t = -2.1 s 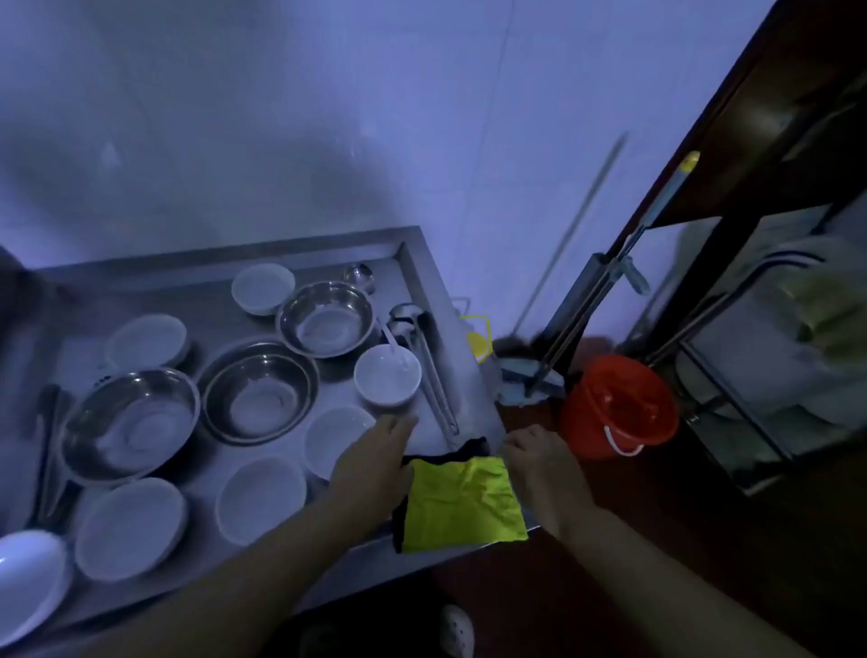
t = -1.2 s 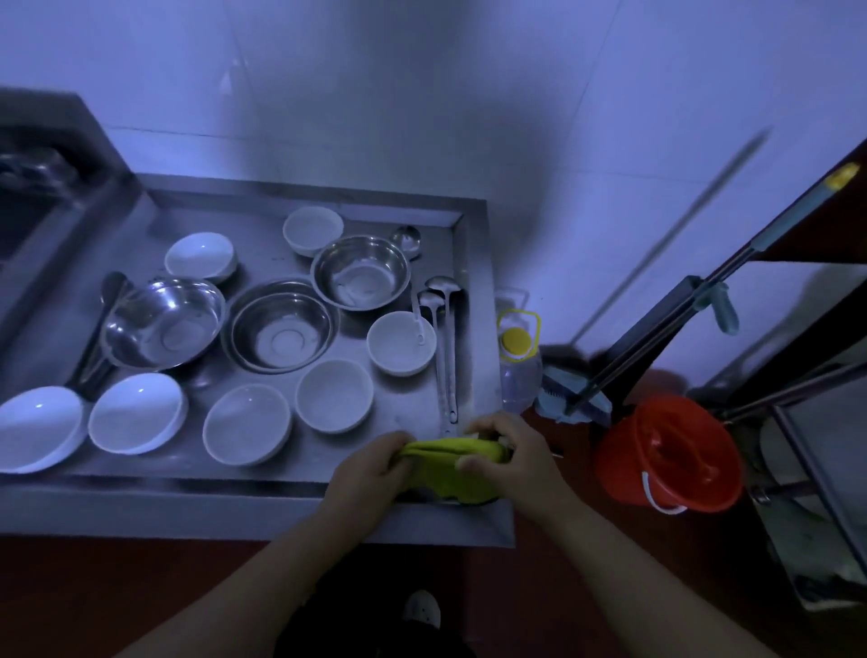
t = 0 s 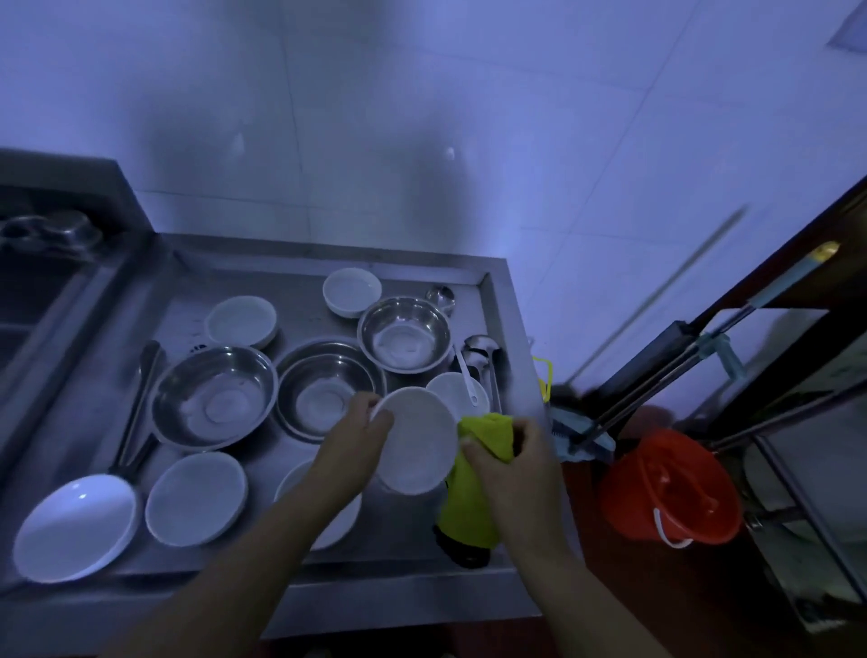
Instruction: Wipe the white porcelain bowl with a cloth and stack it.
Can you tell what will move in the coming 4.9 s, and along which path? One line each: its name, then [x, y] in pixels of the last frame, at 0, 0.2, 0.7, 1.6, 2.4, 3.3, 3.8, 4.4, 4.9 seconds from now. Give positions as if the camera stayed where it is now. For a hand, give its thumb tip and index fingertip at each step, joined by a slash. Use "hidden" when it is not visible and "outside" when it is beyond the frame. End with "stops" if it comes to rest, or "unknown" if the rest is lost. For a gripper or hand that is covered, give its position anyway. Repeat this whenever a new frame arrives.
yellow-green cloth with black trim: [473, 491] [405, 435] [339, 399] [322, 389] [447, 333] [441, 329] [405, 316] [437, 279] [437, 318]
white porcelain bowl: [413, 440] [393, 410] [339, 365] [334, 320] [420, 261] [403, 297] [392, 241] [387, 222] [389, 285]
left hand: [390, 405]/[386, 406] [365, 380]/[383, 377] [290, 336]/[308, 331] [304, 268]/[324, 259] [376, 259]/[386, 201] [388, 243]/[426, 220] [338, 204]/[360, 154] [353, 186]/[382, 154] [378, 242]/[377, 170]
right hand: [461, 438]/[486, 427] [389, 427]/[396, 411] [302, 450]/[298, 401] [305, 397]/[302, 373] [376, 343]/[373, 300] [417, 342]/[399, 327] [375, 340]/[344, 294] [384, 351]/[334, 271] [441, 316]/[430, 315]

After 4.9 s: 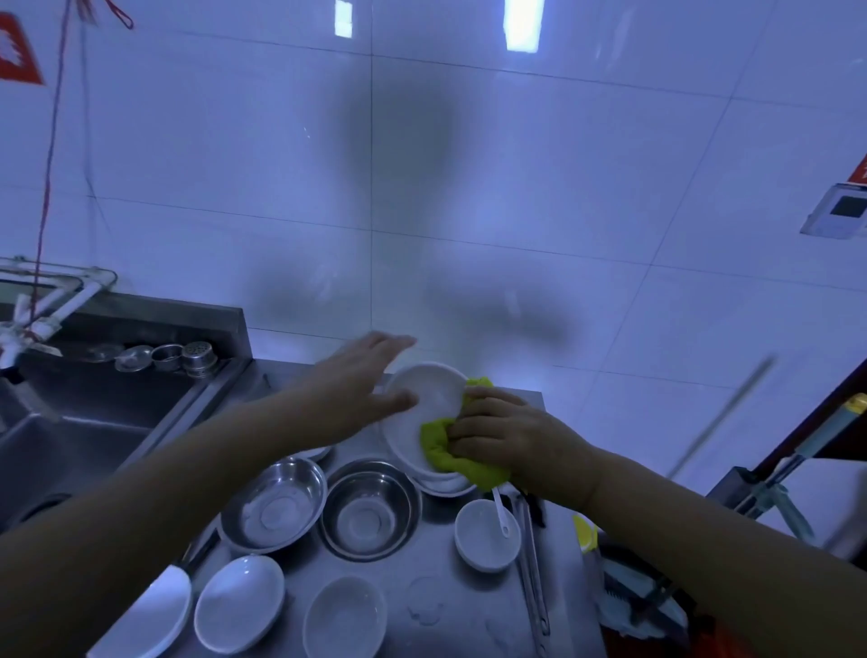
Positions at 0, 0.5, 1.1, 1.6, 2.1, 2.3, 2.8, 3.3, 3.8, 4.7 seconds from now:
yellow-green cloth with black trim: [457, 445] [512, 429] [462, 375] [477, 363] [476, 364] [474, 346] [487, 375] [495, 384] [441, 397] [629, 630]
white porcelain bowl: [427, 418] [436, 419] [455, 428] [438, 384] [444, 380] [442, 384] [441, 376] [448, 380] [442, 453] [491, 631]
left hand: [419, 390]/[422, 343] [423, 424]/[423, 434] [448, 421]/[470, 412] [413, 389]/[438, 376] [423, 383]/[445, 370] [431, 382]/[441, 374] [413, 379]/[429, 372] [423, 395]/[443, 379] [420, 430]/[442, 424] outside
right hand: [460, 444]/[453, 443] [504, 422]/[498, 377] [471, 382]/[456, 364] [475, 379]/[467, 348] [474, 378]/[466, 351] [477, 355]/[462, 323] [498, 394]/[485, 360] [501, 399]/[485, 360] [456, 398]/[436, 383] [642, 573]/[626, 547]

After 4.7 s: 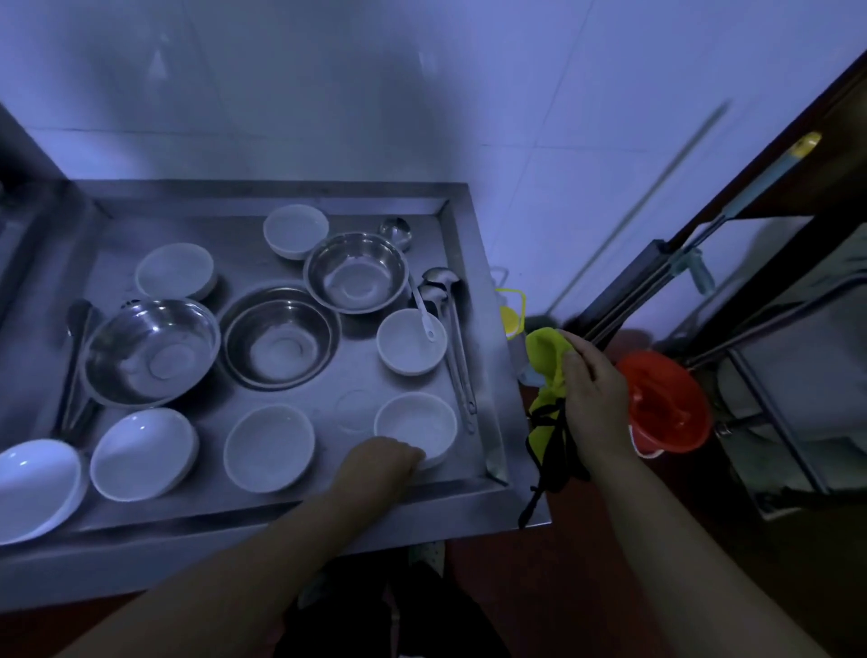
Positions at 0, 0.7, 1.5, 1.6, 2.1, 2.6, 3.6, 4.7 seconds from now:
yellow-green cloth with black trim: [549, 407] [482, 398] [358, 381] [350, 377] [291, 371] [84, 298] outside outside
white porcelain bowl: [416, 429] [390, 445] stops
white porcelain bowl: [268, 448] [268, 448] [219, 429] [199, 414] [106, 380] outside outside outside
left hand: [406, 487]/[408, 478] [361, 483]/[369, 450] [221, 450]/[220, 444] [210, 430]/[204, 414] [154, 405]/[148, 335] outside/[11, 309] outside outside
right hand: [566, 355]/[552, 333] [487, 338]/[472, 319] [364, 317]/[340, 298] [355, 315]/[332, 293] [300, 304]/[270, 280] [89, 312]/[87, 267] outside outside

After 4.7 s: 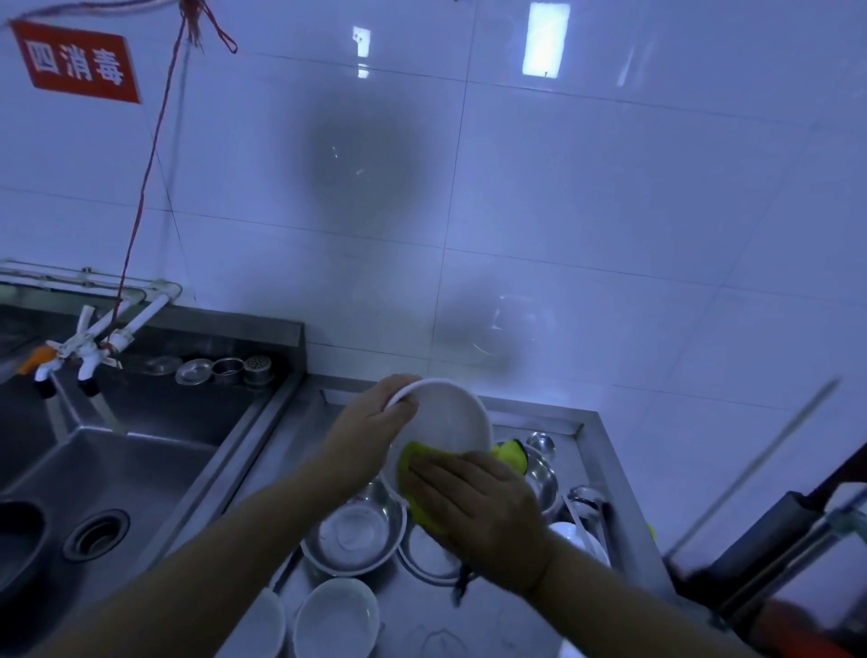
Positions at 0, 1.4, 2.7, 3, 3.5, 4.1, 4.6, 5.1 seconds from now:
yellow-green cloth with black trim: [433, 482] [533, 462] [567, 457] [552, 447] [585, 469] [615, 396] [606, 401] [567, 355]
white porcelain bowl: [436, 437] [546, 415] [558, 473] [537, 410] [581, 404] [586, 414] [589, 391] [545, 363]
left hand: [412, 393]/[435, 388] [508, 407]/[511, 383] [540, 430]/[564, 410] [489, 383]/[522, 355] [545, 453]/[567, 431] [575, 420]/[576, 416] [556, 398]/[570, 387] [502, 366]/[530, 353]
right hand: [412, 495]/[411, 473] [530, 486]/[516, 459] [571, 455]/[540, 453] [538, 450]/[530, 446] [564, 487]/[559, 450] [597, 428]/[595, 357] [600, 361]/[583, 317] [572, 363]/[556, 329]

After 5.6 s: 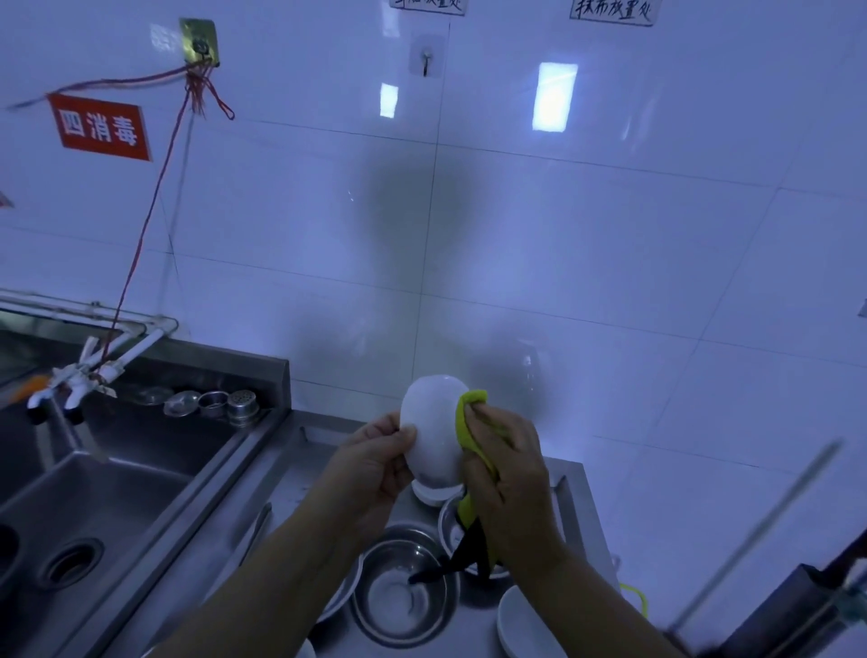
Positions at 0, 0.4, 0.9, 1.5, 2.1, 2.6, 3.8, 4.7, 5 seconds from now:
yellow-green cloth with black trim: [470, 454] [454, 396] [457, 418] [463, 419] [433, 414] [515, 566] outside [673, 647] [621, 618]
white porcelain bowl: [438, 431] [439, 422] [430, 411] [427, 413] [422, 457] [483, 514] outside stops
white porcelain bowl: [531, 624] [531, 624] [531, 624] [531, 624] [531, 624] [531, 624] [531, 624] [520, 626] [479, 626]
left hand: [417, 430]/[430, 419] [436, 425]/[449, 418] [417, 410]/[432, 403] [406, 421]/[429, 414] [392, 447]/[410, 445] [447, 505]/[455, 513] outside [514, 639]/[509, 638] [478, 637]/[467, 632]
right hand: [473, 448]/[463, 404] [460, 387]/[450, 356] [450, 441]/[444, 400] [461, 433]/[459, 391] [433, 398]/[414, 386] [532, 491]/[504, 472] [693, 600]/[677, 580] [663, 580]/[650, 559] [610, 548]/[599, 534]

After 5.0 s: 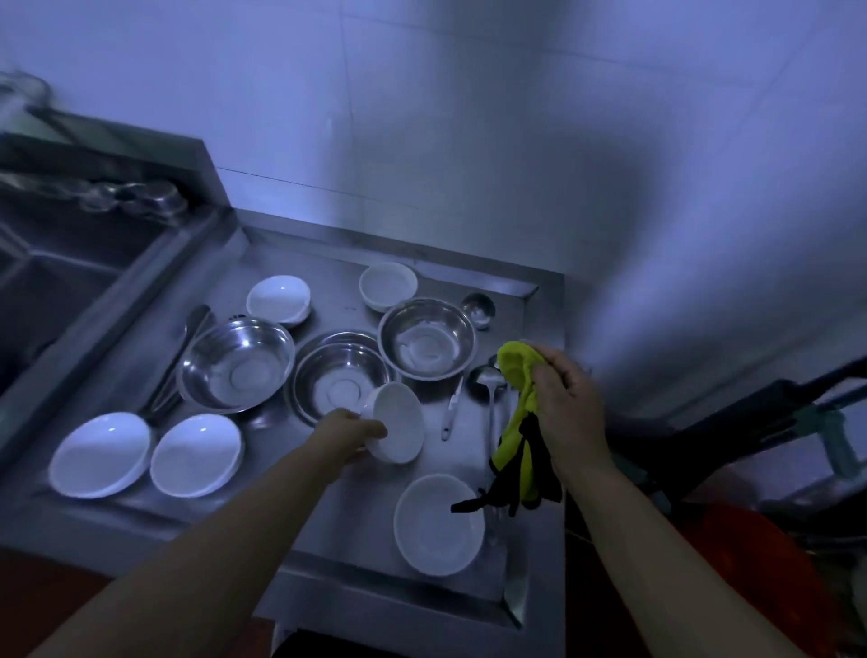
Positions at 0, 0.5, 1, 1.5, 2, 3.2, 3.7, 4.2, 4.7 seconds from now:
yellow-green cloth with black trim: [519, 431] [332, 402] [147, 420] outside outside outside outside outside outside
white porcelain bowl: [394, 422] [144, 370] [24, 338] outside outside outside outside [0, 229] [33, 243]
left hand: [385, 432]/[374, 427] [129, 392]/[102, 375] outside outside outside outside outside outside outside
right hand: [529, 362]/[516, 345] [342, 322]/[309, 305] [163, 332]/[123, 315] outside outside outside outside outside outside

